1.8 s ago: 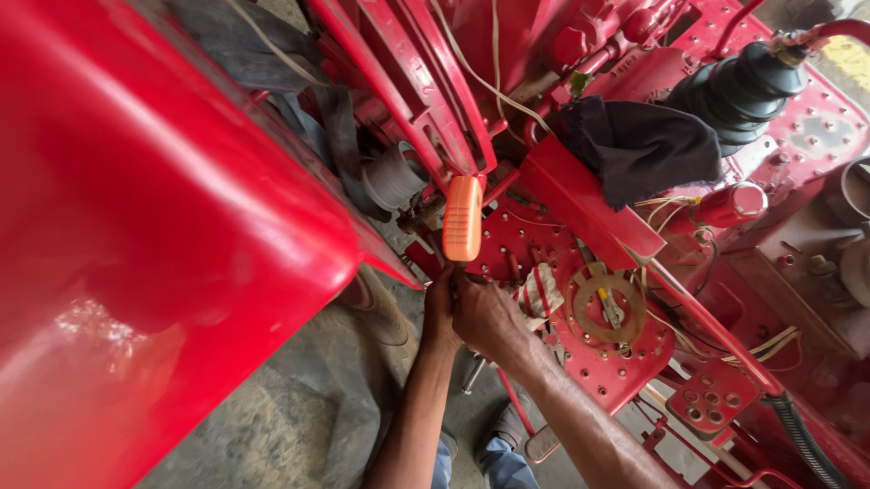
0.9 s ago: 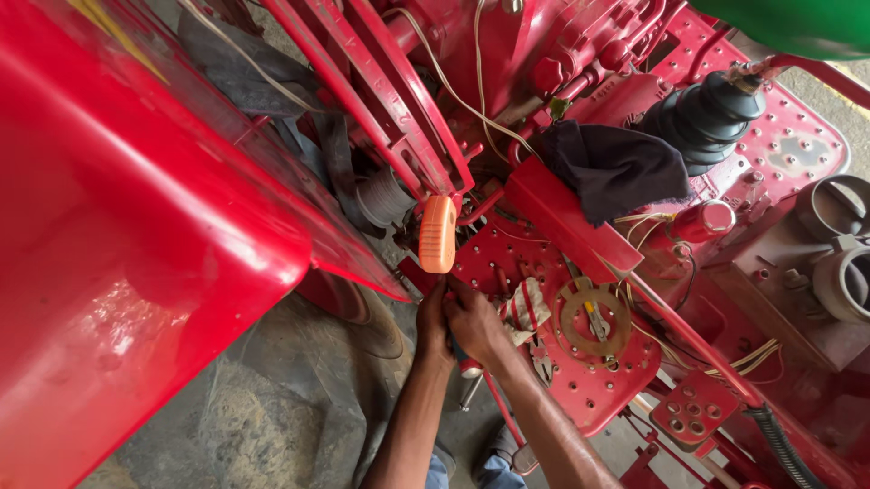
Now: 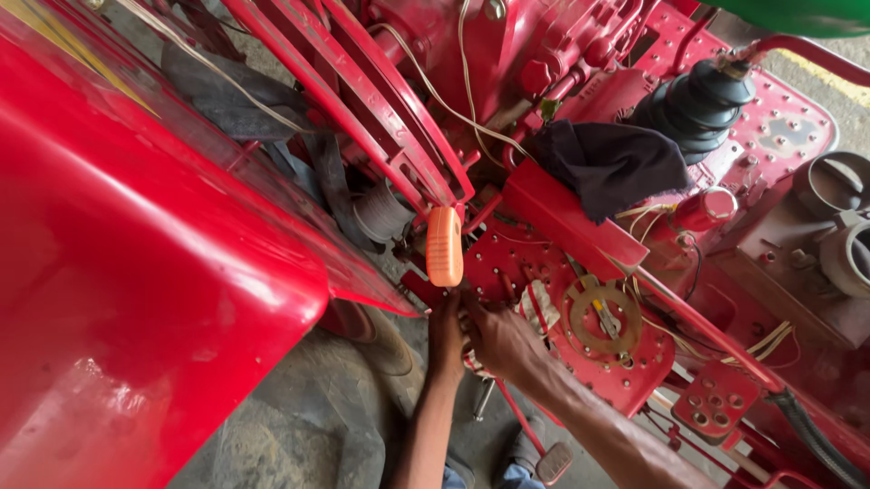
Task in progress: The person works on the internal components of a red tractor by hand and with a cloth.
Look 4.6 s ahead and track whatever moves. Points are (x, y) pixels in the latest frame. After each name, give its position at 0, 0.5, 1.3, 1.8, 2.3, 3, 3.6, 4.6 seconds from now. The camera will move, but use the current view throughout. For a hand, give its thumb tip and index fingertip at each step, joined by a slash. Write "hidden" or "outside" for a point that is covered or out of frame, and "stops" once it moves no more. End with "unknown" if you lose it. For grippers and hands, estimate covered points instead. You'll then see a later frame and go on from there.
left hand: (450, 294)/(466, 294) (452, 285)/(468, 289) (457, 295)/(474, 300) (459, 295)/(474, 299) (459, 295)/(476, 299) (457, 296)/(476, 300) (444, 299)/(463, 304) (431, 252)/(424, 230)
right hand: (474, 328)/(463, 294) (472, 318)/(465, 283) (486, 333)/(474, 289) (479, 325)/(474, 302) (482, 330)/(475, 294) (476, 328)/(470, 303) (473, 327)/(468, 300) (512, 340)/(503, 318)

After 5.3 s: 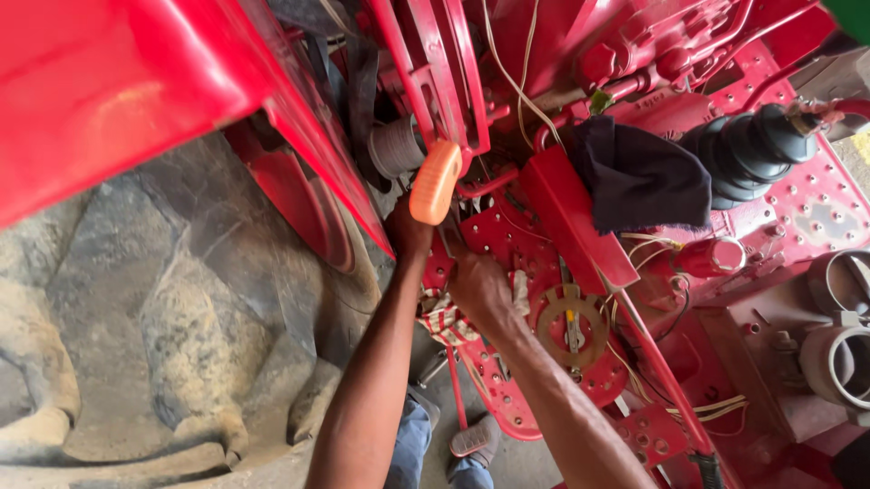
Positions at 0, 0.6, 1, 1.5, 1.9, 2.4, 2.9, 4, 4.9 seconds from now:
blue-handled file: (449, 246) (461, 233) (461, 225) (458, 225) (485, 311) hidden hidden (479, 318) (481, 317)
left hand: (432, 198)/(424, 189) (447, 189)/(434, 180) (438, 194)/(427, 182) (447, 197)/(436, 193) (446, 192)/(435, 183) (450, 191)/(440, 187) stops
right hand: (458, 266)/(448, 231) (461, 260)/(451, 225) (466, 251)/(448, 218) (461, 248)/(444, 220) (454, 244)/(446, 230) (454, 255)/(446, 236) (457, 263)/(451, 243) (451, 259)/(454, 250) (451, 259)/(451, 245)

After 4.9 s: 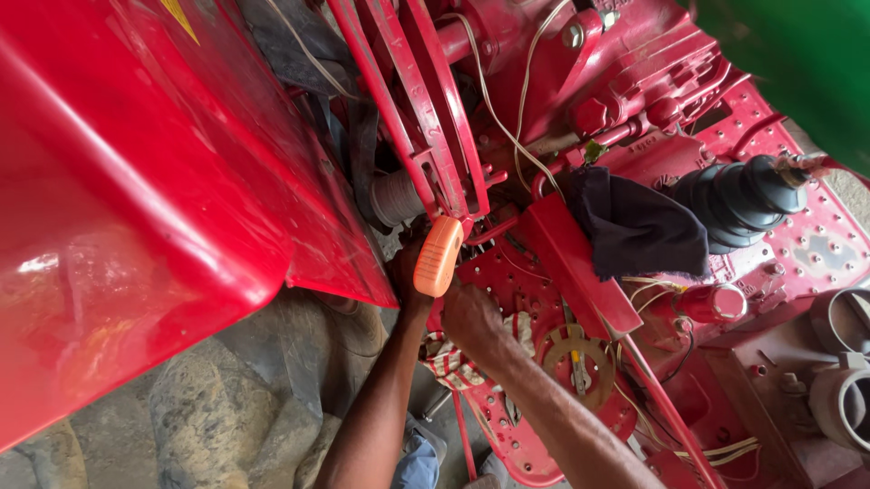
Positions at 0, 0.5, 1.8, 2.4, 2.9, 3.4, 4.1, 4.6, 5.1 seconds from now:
blue-handled file: (484, 371) (484, 371) hidden (485, 372) (484, 379) (479, 365) (495, 373) (484, 367) (457, 354)
left hand: (453, 248)/(438, 245) (452, 247)/(438, 244) (443, 248)/(432, 242) (458, 246)/(438, 246) (456, 253)/(440, 250) (449, 254)/(437, 248) (442, 253)/(434, 244) (433, 246)/(428, 237) (442, 284)/(439, 275)
right hand: (452, 311)/(452, 296) (451, 311)/(453, 307) (459, 298)/(444, 273) (455, 304)/(452, 297) (457, 313)/(446, 283) (449, 301)/(445, 290) (477, 332)/(473, 299) (475, 323)/(473, 297) (452, 297)/(444, 276)

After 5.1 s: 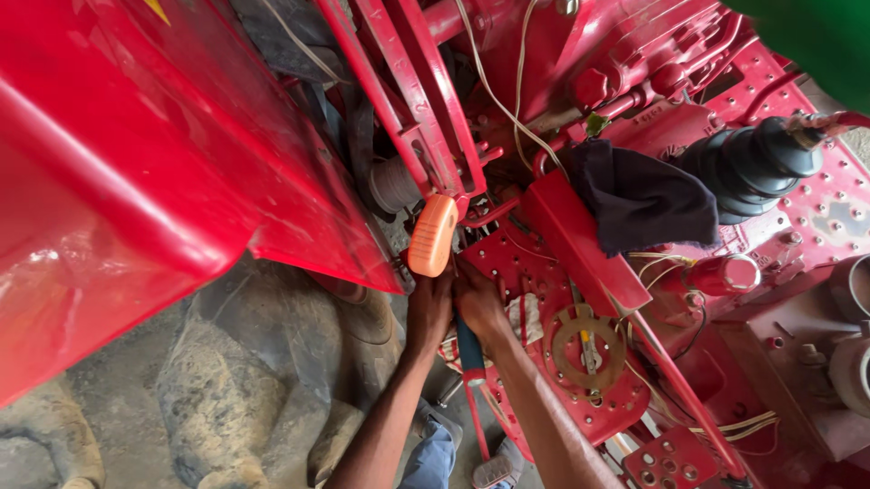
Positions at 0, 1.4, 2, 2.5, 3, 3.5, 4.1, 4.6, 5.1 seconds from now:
red and white striped cloth: (523, 319) (479, 308) outside outside outside outside (472, 464) (490, 368) (490, 368)
blue-handled file: (468, 337) outside outside outside outside outside hidden hidden hidden
flat steel file: hidden hidden outside outside outside outside outside (468, 293) (478, 291)
left hand: (447, 269)/(445, 261) (474, 337)/(475, 326) outside outside outside outside (448, 403)/(457, 400) (447, 264)/(435, 240) (451, 259)/(436, 237)
right hand: (459, 281)/(451, 261) outside outside outside outside outside outside (464, 290)/(461, 271) (469, 281)/(463, 265)

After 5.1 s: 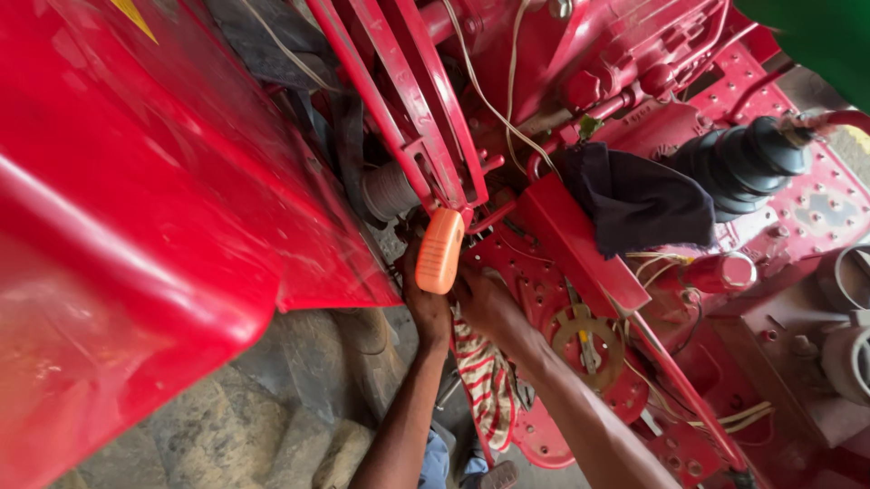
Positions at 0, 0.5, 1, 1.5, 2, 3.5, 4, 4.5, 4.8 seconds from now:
flat steel file: (465, 296) (476, 294) (486, 291) (486, 293) (474, 297) hidden (471, 308) (486, 313) (488, 312)
left hand: (435, 263)/(418, 240) (430, 267)/(414, 244) (452, 248)/(429, 222) (450, 252)/(432, 228) (438, 245)/(425, 227) (403, 247)/(404, 237) (406, 245)/(403, 232) (441, 248)/(430, 237) (432, 248)/(427, 242)
right hand: (455, 285)/(448, 268) (453, 289)/(449, 273) (496, 329)/(495, 291) (495, 330)/(497, 293) (480, 326)/(480, 291) (423, 272)/(434, 269) (476, 336)/(467, 297) (508, 362)/(505, 320) (505, 357)/(507, 318)

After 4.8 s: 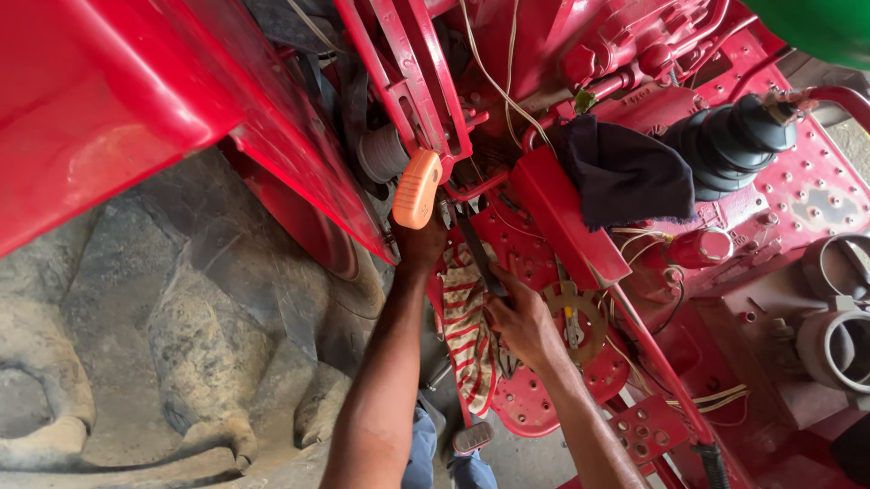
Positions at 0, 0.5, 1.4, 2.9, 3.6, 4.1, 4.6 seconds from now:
flat steel file: (478, 254) (455, 234) (461, 235) (453, 254) (452, 253) (455, 253) (464, 250)
left hand: (434, 200)/(429, 194) (434, 205)/(421, 195) (415, 194)/(411, 180) (418, 205)/(405, 194) (410, 199)/(404, 190) (409, 202)/(405, 191) (432, 205)/(414, 185)
right hand: (491, 299)/(497, 267) (457, 252)/(456, 223) (458, 248)/(456, 223) (444, 255)/(447, 235) (448, 254)/(448, 229) (448, 257)/(449, 234) (472, 298)/(482, 267)

